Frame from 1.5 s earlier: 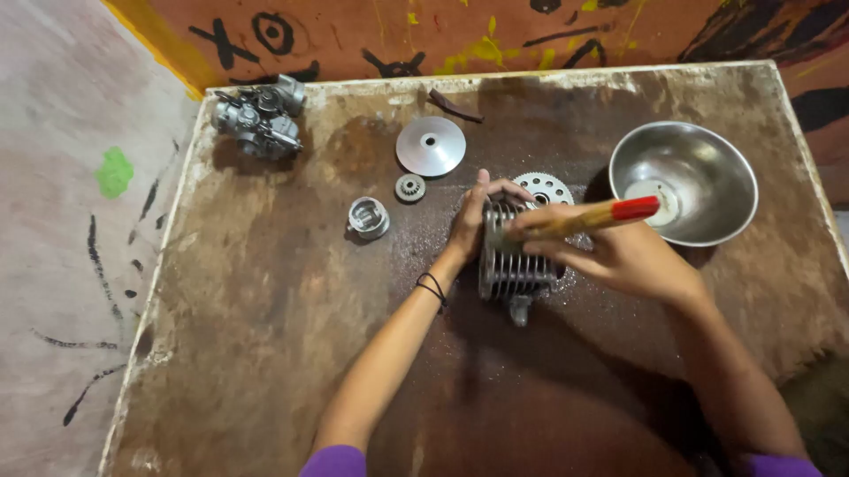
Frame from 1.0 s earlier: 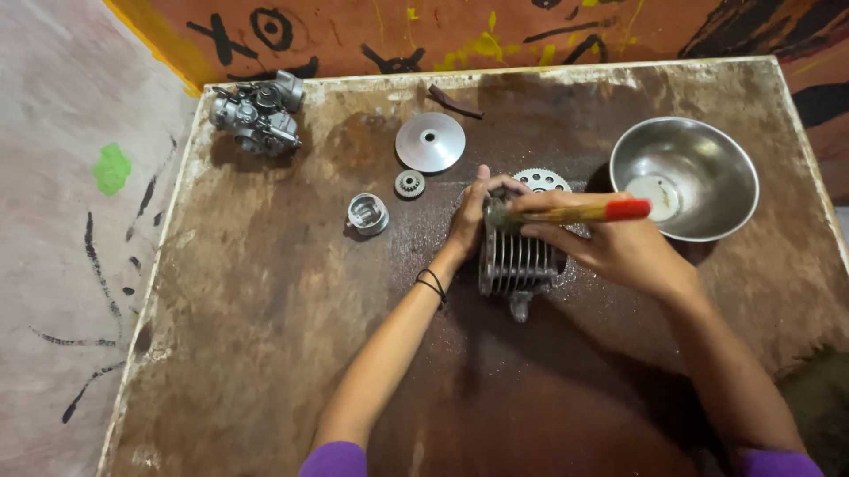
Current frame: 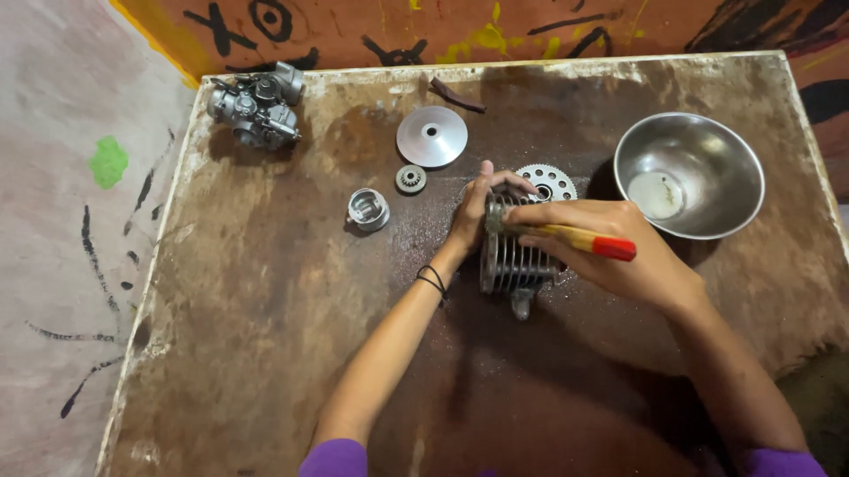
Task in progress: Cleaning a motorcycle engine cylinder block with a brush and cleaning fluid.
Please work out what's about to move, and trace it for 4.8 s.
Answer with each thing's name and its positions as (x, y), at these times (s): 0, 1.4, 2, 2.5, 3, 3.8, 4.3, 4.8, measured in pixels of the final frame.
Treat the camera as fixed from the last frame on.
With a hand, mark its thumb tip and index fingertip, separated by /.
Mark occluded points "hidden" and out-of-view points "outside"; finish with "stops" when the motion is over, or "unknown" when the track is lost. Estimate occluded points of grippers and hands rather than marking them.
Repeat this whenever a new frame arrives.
wooden brush with red handle tip: (564, 235) (577, 247) (584, 235) (584, 227) (578, 241) (584, 224) (575, 245) (571, 234)
right hand: (530, 247)/(512, 217) (546, 283)/(510, 255) (549, 276)/(517, 252) (543, 263)/(516, 234) (544, 282)/(514, 254) (541, 257)/(517, 227) (540, 284)/(509, 254) (534, 277)/(510, 247)

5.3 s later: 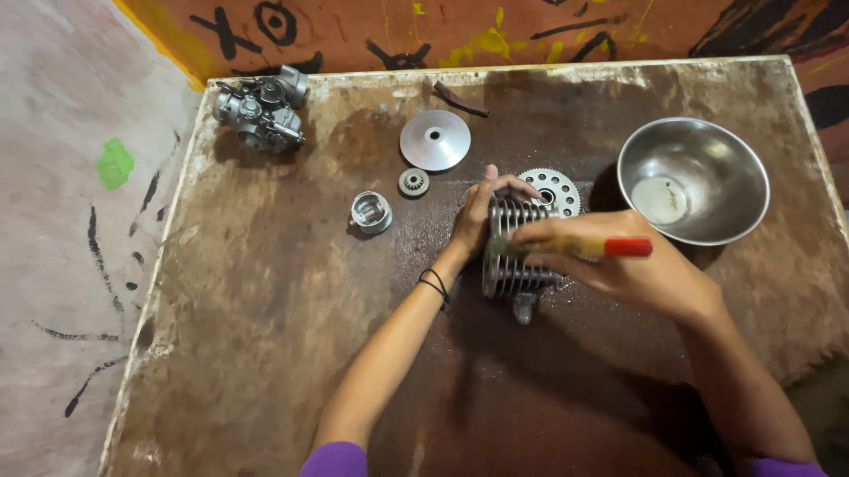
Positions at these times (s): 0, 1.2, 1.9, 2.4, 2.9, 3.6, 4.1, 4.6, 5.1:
wooden brush with red handle tip: (573, 245) (562, 287) (560, 290) (542, 316) (541, 314) (533, 311) (559, 295) (579, 283) (559, 268)
right hand: (536, 267)/(515, 238) (557, 296)/(517, 263) (562, 306)/(511, 261) (556, 342)/(498, 290) (550, 339)/(499, 288) (523, 325)/(499, 300) (524, 309)/(504, 280) (533, 288)/(519, 261) (536, 269)/(515, 238)

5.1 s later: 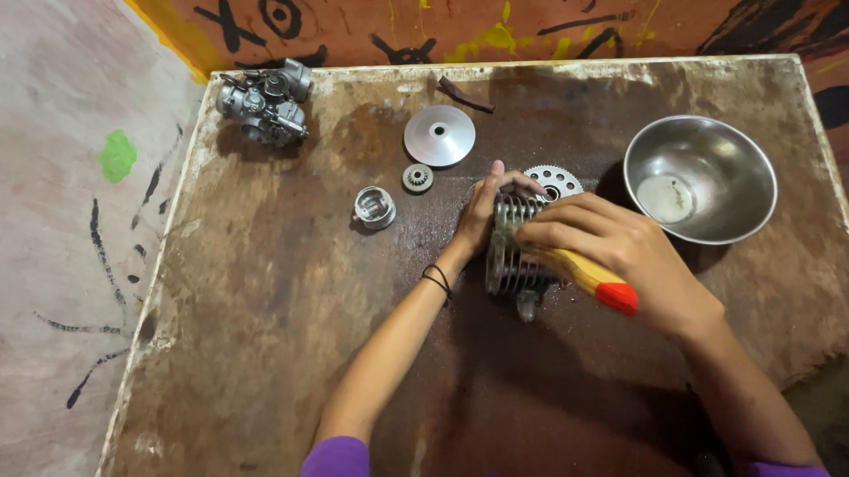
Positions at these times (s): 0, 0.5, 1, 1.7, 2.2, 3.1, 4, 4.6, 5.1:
wooden brush with red handle tip: (568, 262) (556, 239) (561, 241) (551, 255) (553, 237) (552, 280) (563, 258) (572, 254) (575, 244)
right hand: (543, 263)/(523, 231) (545, 238)/(523, 206) (547, 234)/(524, 206) (535, 245)/(517, 220) (541, 234)/(518, 208) (535, 268)/(514, 241) (542, 260)/(519, 231) (538, 286)/(516, 251) (532, 269)/(521, 234)

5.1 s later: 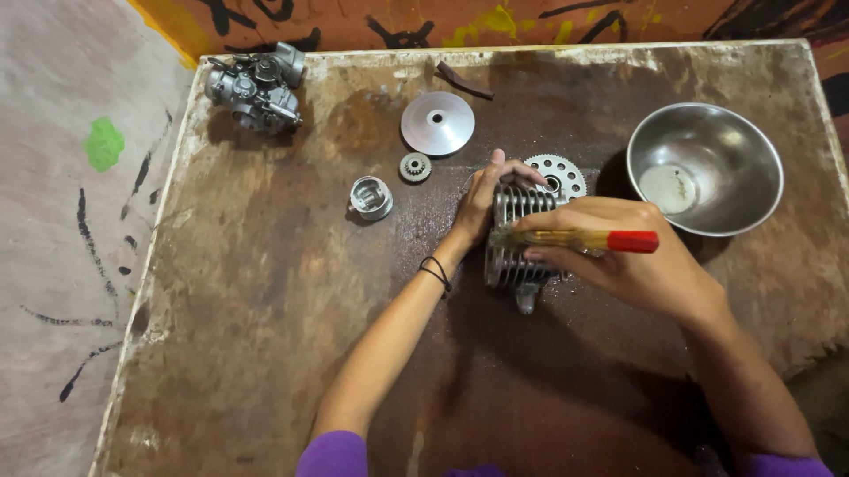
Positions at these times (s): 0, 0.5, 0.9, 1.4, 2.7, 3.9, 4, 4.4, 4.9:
wooden brush with red handle tip: (577, 238) (583, 246) (589, 238) (597, 227) (627, 200) (636, 204) (639, 200) (656, 203) (651, 201)
right hand: (533, 263)/(522, 228) (545, 280)/(523, 243) (546, 277)/(521, 243) (546, 254)/(530, 217) (566, 245)/(556, 219) (574, 249)/(563, 226) (575, 244)/(567, 218) (583, 240)/(578, 214) (587, 251)/(581, 225)

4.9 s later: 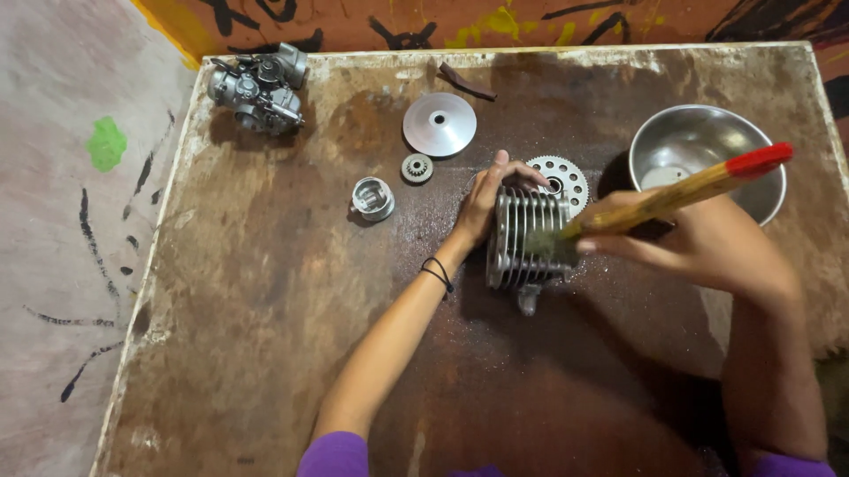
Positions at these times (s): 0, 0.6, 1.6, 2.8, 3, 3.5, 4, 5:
wooden brush with red handle tip: (654, 203) (635, 203) (641, 202) (636, 222) (630, 214) (643, 222) (632, 224) (643, 217)
right hand: (590, 252)/(584, 227) (574, 247)/(579, 226) (584, 240)/(577, 217) (585, 266)/(576, 237) (570, 254)/(568, 226) (577, 262)/(571, 233) (588, 268)/(573, 242) (575, 253)/(577, 225)

